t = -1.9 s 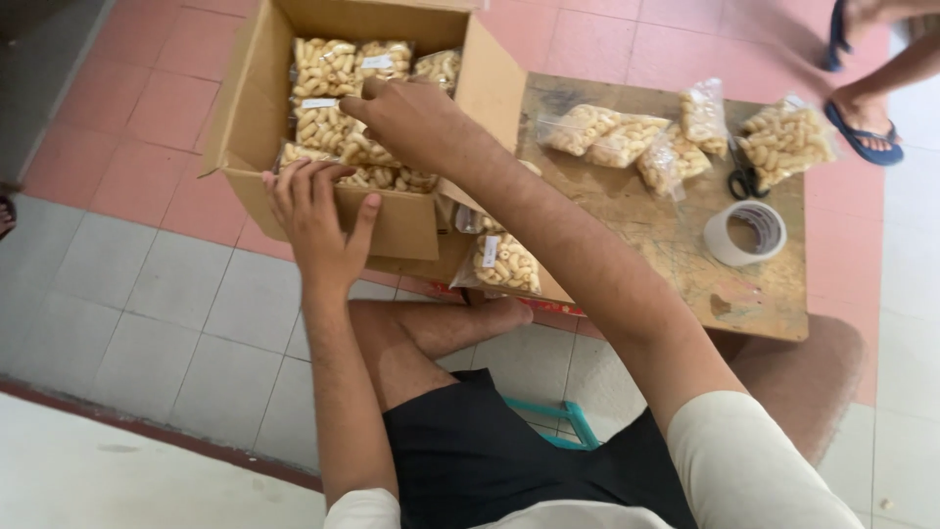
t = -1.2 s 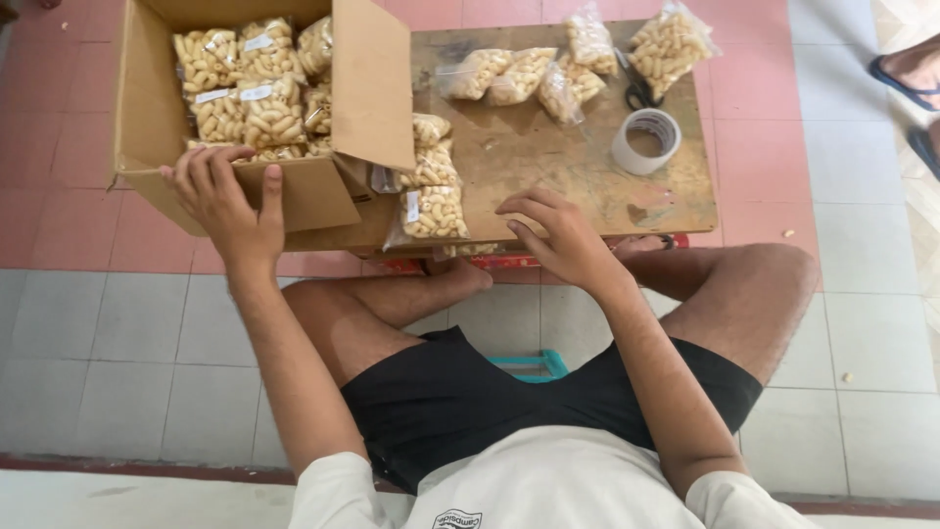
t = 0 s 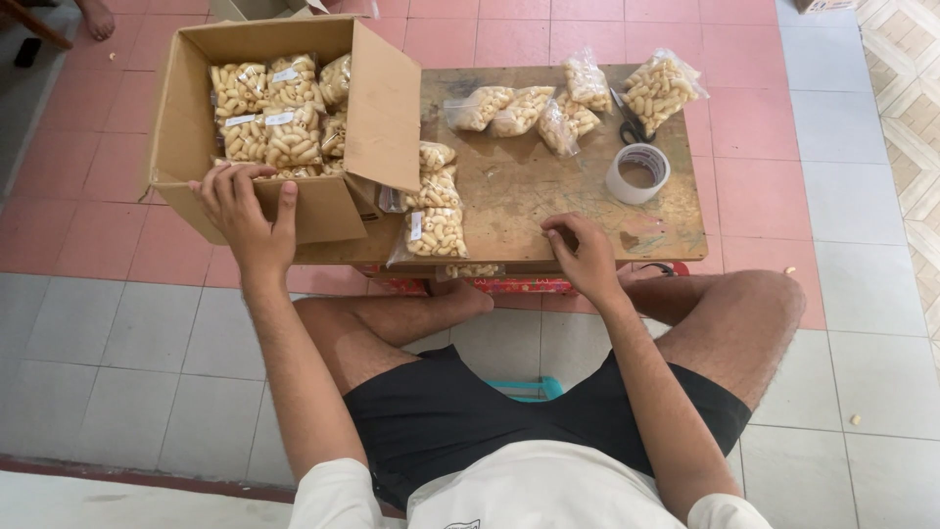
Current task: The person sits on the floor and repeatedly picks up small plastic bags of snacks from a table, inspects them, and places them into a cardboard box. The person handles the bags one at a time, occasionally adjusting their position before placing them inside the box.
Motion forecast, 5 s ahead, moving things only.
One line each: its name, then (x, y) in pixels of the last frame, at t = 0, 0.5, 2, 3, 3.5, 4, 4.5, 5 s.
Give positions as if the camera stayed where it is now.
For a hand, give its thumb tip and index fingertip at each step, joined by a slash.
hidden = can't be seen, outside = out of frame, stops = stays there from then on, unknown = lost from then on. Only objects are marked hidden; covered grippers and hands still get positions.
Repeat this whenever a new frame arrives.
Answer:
clear zip bag of snacks with white label: (566, 125) (566, 125) (566, 164) (542, 197) (540, 198) (546, 195) (532, 203) (530, 201)
left hand: (296, 180)/(270, 175) (289, 179)/(273, 174) (289, 179)/(271, 174) (534, 194)/(532, 200) (545, 211)/(533, 194) (545, 208)/(535, 190) (524, 204)/(520, 207) (522, 204)/(518, 209)
right hand: (549, 233)/(541, 226) (553, 229)/(544, 227) (585, 174)/(587, 152) (561, 225)/(556, 202) (567, 220)/(565, 194) (572, 217)/(570, 190) (563, 221)/(560, 189) (560, 221)/(557, 188)

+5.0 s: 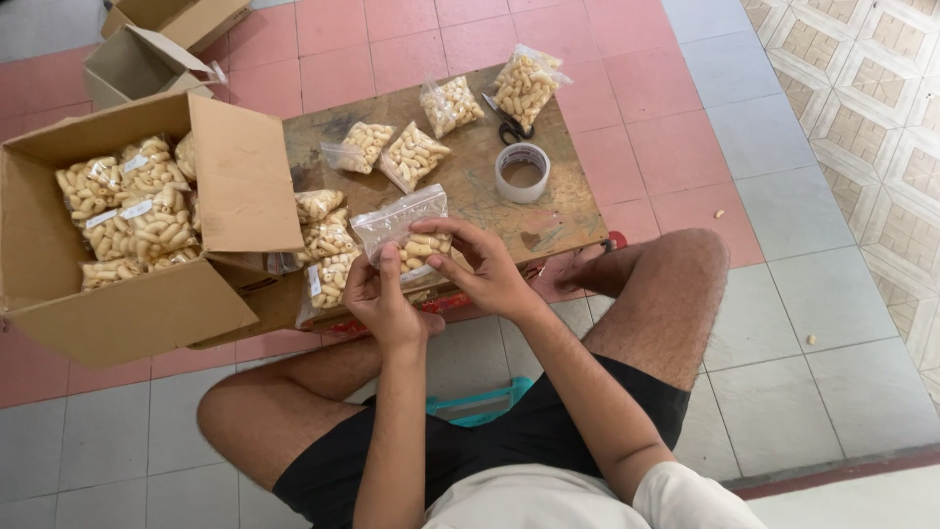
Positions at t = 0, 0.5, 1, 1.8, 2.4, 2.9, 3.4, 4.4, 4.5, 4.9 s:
clear zip bag of snacks with white label: (404, 235) (403, 235) (403, 237) (408, 239) (411, 259) (418, 256) (421, 236) (229, 296) stops
left hand: (390, 243)/(390, 248) (387, 244)/(390, 249) (383, 246)/(388, 253) (399, 253)/(388, 249) (393, 257)/(383, 255) (416, 270)/(380, 222) (438, 266)/(394, 227) (234, 317)/(182, 297) (229, 317)/(177, 299) (221, 320)/(194, 294)
right hand: (425, 253)/(414, 222) (422, 256)/(412, 222) (421, 259)/(410, 224) (415, 288)/(411, 218) (416, 295)/(415, 232) (422, 297)/(423, 227) (420, 273)/(435, 200) (453, 212)/(452, 202) (461, 214)/(460, 201) (474, 233)/(484, 236)

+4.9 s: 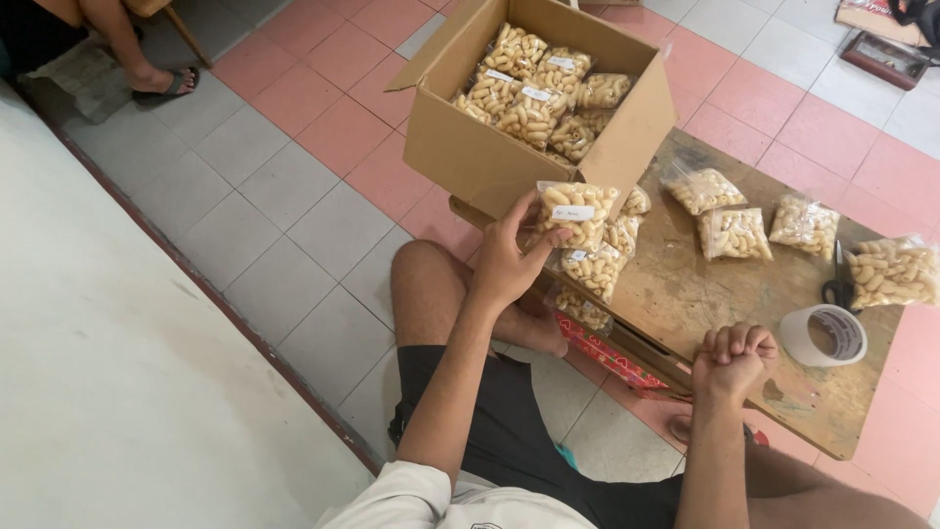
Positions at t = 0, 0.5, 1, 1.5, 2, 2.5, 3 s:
clear zip bag of snacks with white label: (574, 213) (573, 204) (491, 35) (484, 81) (514, 82) stops
left hand: (569, 231)/(554, 193) (569, 225)/(553, 185) (485, 54)/(474, 22) (478, 81)/(467, 72) (543, 84)/(536, 63) (608, 164)/(609, 120) (593, 157)/(604, 115)
right hand: (732, 339)/(745, 351) (713, 335)/(727, 346) (708, 331)/(728, 344) (695, 338)/(716, 339) (697, 339)/(722, 338) (704, 333)/(728, 334) (632, 298)/(647, 270)

